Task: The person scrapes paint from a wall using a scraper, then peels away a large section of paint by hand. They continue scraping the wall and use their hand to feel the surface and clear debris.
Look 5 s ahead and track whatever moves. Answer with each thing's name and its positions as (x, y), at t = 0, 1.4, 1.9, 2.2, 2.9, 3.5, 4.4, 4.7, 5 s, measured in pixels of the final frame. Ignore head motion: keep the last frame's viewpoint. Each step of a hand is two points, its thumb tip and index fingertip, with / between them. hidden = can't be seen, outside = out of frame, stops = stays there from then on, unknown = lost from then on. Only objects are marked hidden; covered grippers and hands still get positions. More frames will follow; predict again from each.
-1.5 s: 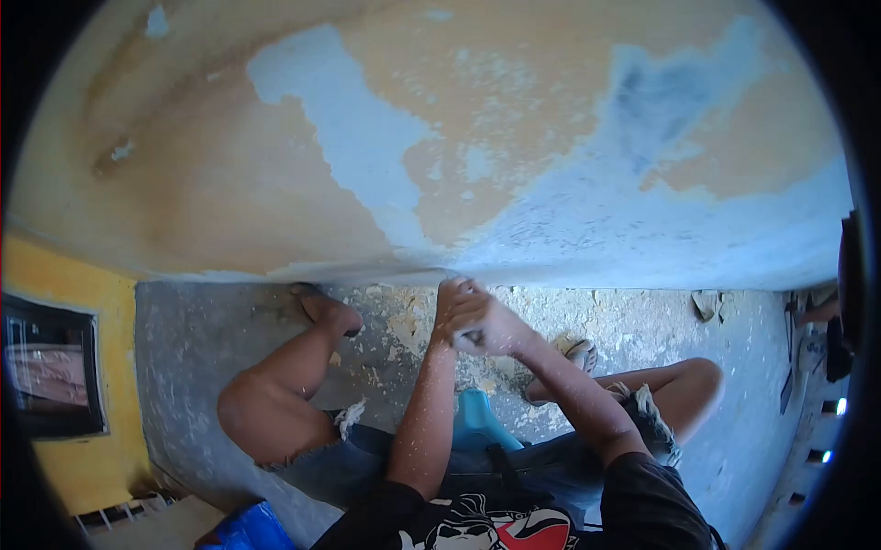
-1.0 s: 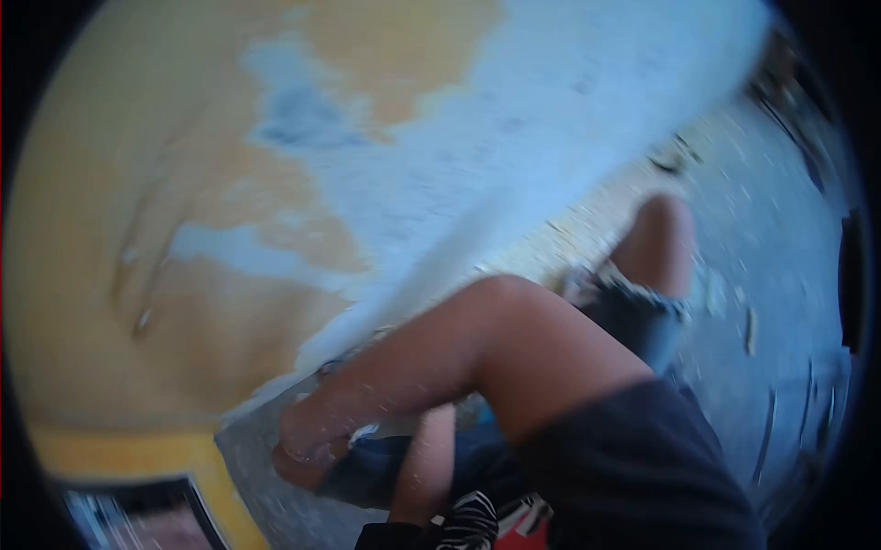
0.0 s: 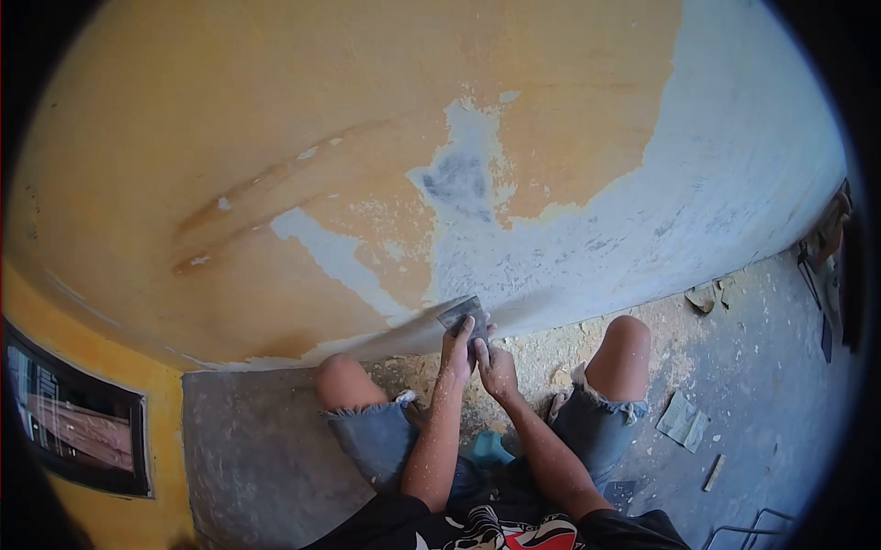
wide metal paint scraper: (468, 326) (461, 323) (448, 326) (444, 336) (445, 338) (440, 331) (438, 334) stops
left hand: (470, 318)/(476, 312) (461, 313)/(470, 313) (439, 317)/(451, 317) (436, 331)/(449, 330) (441, 331)/(454, 332) (433, 327)/(447, 328) (428, 326)/(446, 330) (423, 323)/(440, 326) (419, 321)/(436, 324)
right hand: (479, 340)/(477, 351) (467, 337)/(470, 342) (458, 339)/(466, 347) (452, 345)/(463, 353) (451, 349)/(461, 357) (448, 346)/(458, 356) (444, 345)/(453, 338) (440, 346)/(450, 348) (438, 344)/(447, 348)

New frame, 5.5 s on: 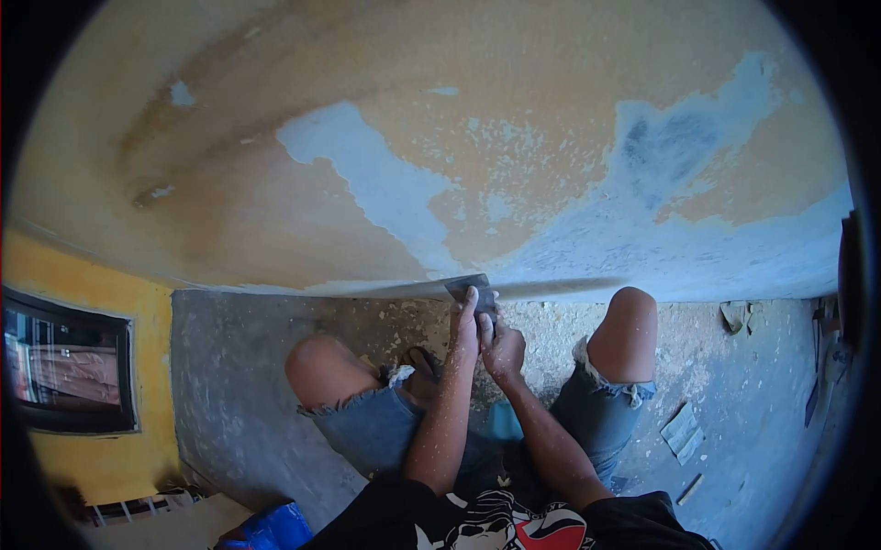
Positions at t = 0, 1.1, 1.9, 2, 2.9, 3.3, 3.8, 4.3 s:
wide metal paint scraper: (476, 300) (473, 297) (476, 294) (477, 295) (551, 350) (579, 395) (591, 294) (549, 269)
left hand: (468, 287)/(487, 293) (469, 282)/(479, 285) (475, 281)/(485, 288) (474, 278)/(485, 283) (513, 323)/(554, 321) (592, 325)/(522, 246) (640, 261)/(617, 290) (584, 246)/(563, 262)
right hand: (486, 316)/(491, 327) (477, 317)/(478, 332) (480, 318)/(478, 324) (481, 314)/(480, 324) (529, 476)/(522, 471) (810, 391)/(695, 378) outside/(660, 492) (574, 475)/(612, 405)

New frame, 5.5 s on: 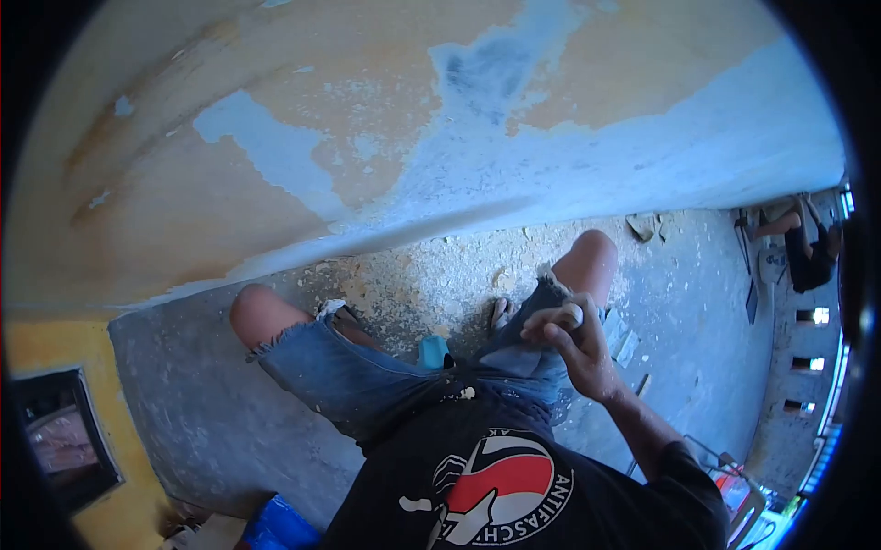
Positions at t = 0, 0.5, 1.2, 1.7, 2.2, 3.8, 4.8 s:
wide metal paint scraper: (526, 351) (511, 343) (433, 278) (363, 245) (359, 231) hidden hidden
left hand: (256, 345)/(248, 307) (228, 372)/(222, 327) (136, 471)/(109, 430) (248, 302)/(250, 291) (342, 218)/(356, 211) (391, 434)/(406, 422) unknown
right hand: (550, 329)/(556, 318) (544, 329)/(563, 314) (455, 314)/(462, 304) (381, 268)/(388, 268) (378, 257)/(382, 255) outside/(757, 519) unknown

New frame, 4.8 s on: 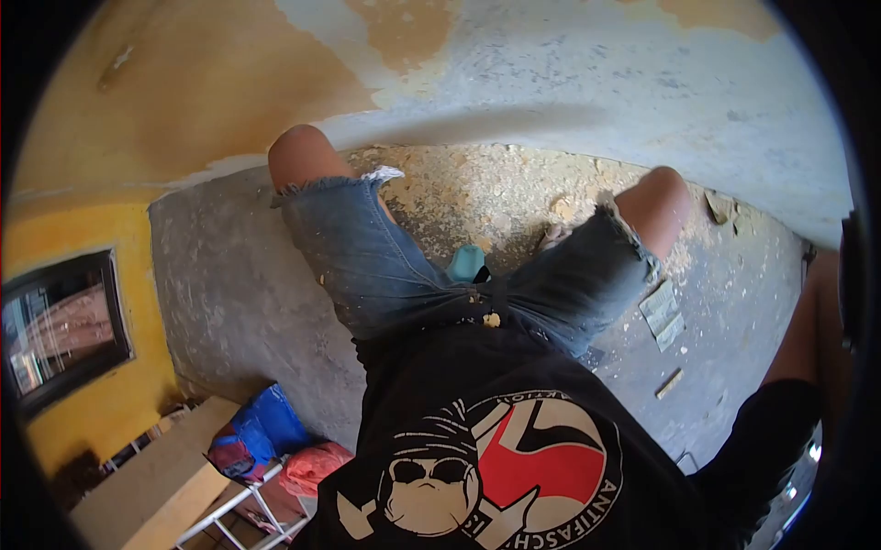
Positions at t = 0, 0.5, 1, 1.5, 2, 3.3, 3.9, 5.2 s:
wide metal paint scraper: hidden hidden (674, 102) (478, 31) (463, 14) outside outside outside

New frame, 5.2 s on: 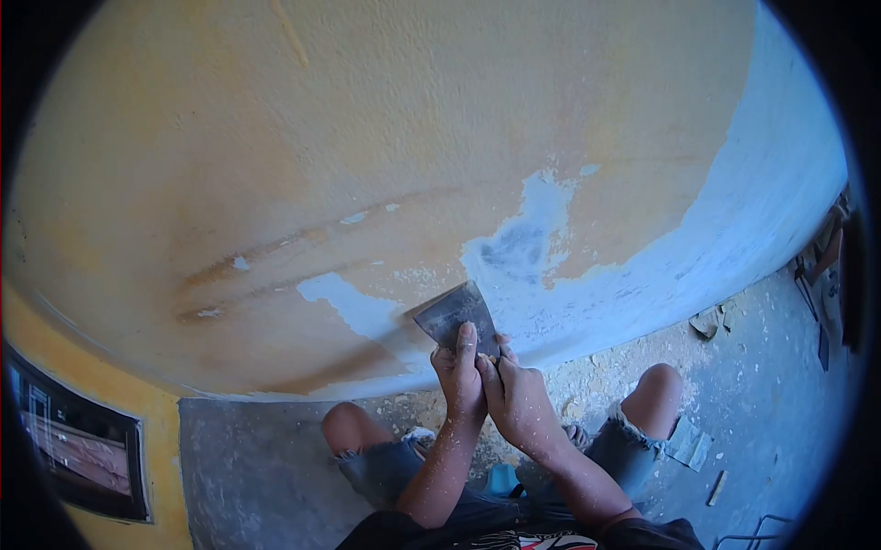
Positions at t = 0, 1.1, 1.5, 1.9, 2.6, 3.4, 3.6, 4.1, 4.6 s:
wide metal paint scraper: (463, 331) (471, 334) (528, 340) (531, 329) (538, 326) (529, 329) (528, 325) (526, 331) (521, 321)
left hand: (462, 320)/(481, 323) (474, 326)/(492, 331) (529, 336)/(539, 342) (540, 325)/(548, 331) (548, 324)/(554, 327) (537, 323)/(545, 326) (534, 315)/(544, 318) (534, 320)/(542, 325) (528, 316)/(534, 319)
right hand: (485, 365)/(487, 369) (491, 369)/(492, 372) (534, 372)/(533, 380) (545, 358)/(544, 370) (553, 360)/(548, 368) (544, 361)/(540, 365) (547, 354)/(545, 356) (546, 359)/(541, 357) (539, 355)/(535, 367)

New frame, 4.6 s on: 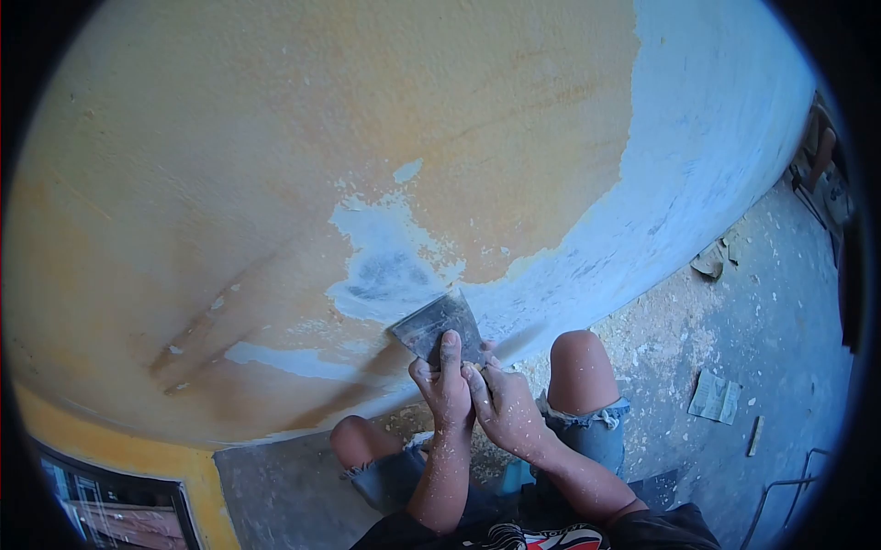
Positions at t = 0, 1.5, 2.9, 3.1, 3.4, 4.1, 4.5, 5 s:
wide metal paint scraper: (445, 340) (397, 298) (431, 313) (453, 340) (444, 323) (448, 333) (433, 332) (428, 334)
left hand: (449, 334)/(462, 333) (404, 297)/(429, 296) (435, 301)/(462, 313) (457, 330)/(474, 338) (451, 306)/(472, 319) (451, 320)/(468, 328) (438, 322)/(455, 330) (431, 323)/(452, 330)
right hand: (469, 374)/(476, 384) (437, 355)/(445, 364) (469, 360)/(462, 354) (487, 386)/(481, 372) (480, 360)/(476, 367) (480, 376)/(481, 380) (470, 378)/(475, 388) (461, 381)/(469, 390)

